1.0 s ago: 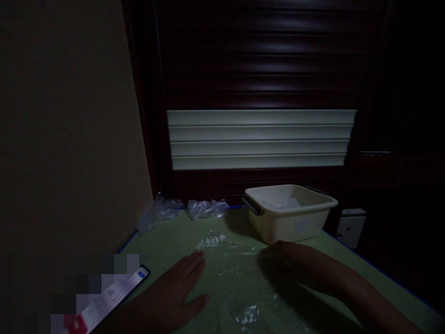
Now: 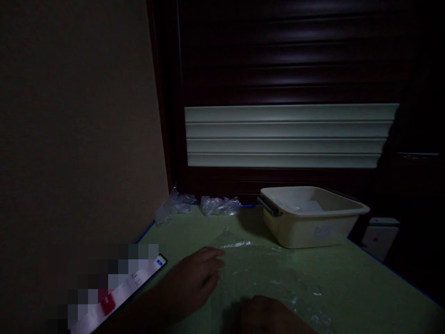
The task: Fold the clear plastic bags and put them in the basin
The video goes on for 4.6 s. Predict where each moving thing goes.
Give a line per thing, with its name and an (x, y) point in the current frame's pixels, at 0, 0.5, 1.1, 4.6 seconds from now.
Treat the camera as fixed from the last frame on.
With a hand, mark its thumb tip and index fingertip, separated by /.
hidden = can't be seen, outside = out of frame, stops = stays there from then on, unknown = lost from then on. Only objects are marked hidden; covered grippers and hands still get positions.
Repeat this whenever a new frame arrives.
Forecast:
clear plastic bag: (261, 283) (257, 272) (247, 282) (244, 275)
left hand: (215, 273)/(228, 268) (207, 305)/(221, 300) (215, 289)/(212, 297) (236, 318)/(227, 320)
right hand: outside (237, 301)/(240, 314) (245, 272)/(237, 262) outside

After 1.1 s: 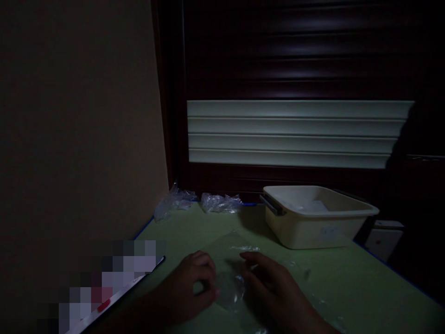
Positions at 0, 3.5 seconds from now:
left hand: (214, 288)/(211, 297) (235, 319)/(225, 321)
right hand: (245, 272)/(237, 261) outside

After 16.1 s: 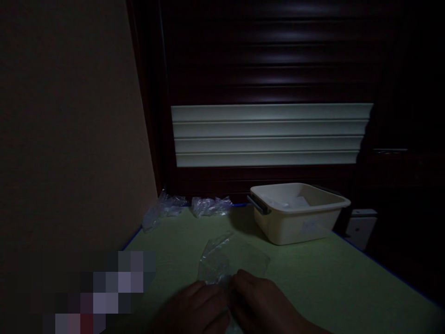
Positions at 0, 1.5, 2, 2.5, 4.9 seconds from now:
clear plastic bag: (231, 274) (230, 287) (234, 295) (232, 298) (240, 299)
left hand: (224, 317)/(228, 324) (205, 290)/(210, 294) (208, 293)/(212, 294) (194, 270)/(202, 275) (186, 276)/(204, 280)

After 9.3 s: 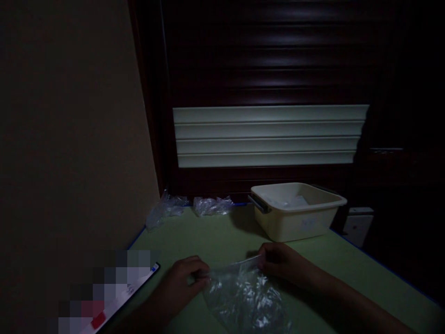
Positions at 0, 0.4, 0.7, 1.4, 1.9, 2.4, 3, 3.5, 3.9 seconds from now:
clear plastic bag: (246, 295) (244, 295) (244, 295) (231, 301) (232, 302) (231, 301) (249, 300) (241, 288) (234, 287)
left hand: (206, 279)/(207, 282) (201, 276)/(205, 286) (200, 272)/(204, 282) (210, 282)/(209, 293) (190, 320)/(220, 302) (189, 318)/(217, 303) (192, 314)/(218, 302) (208, 284)/(209, 257) (209, 270)/(206, 281)
right hand: (255, 266)/(263, 267) (257, 263)/(261, 267) (257, 260)/(260, 265) (242, 333)/(225, 297) outside/(230, 307) outside/(223, 284) (261, 272)/(257, 267) (255, 260)/(261, 266) (248, 261)/(255, 268)

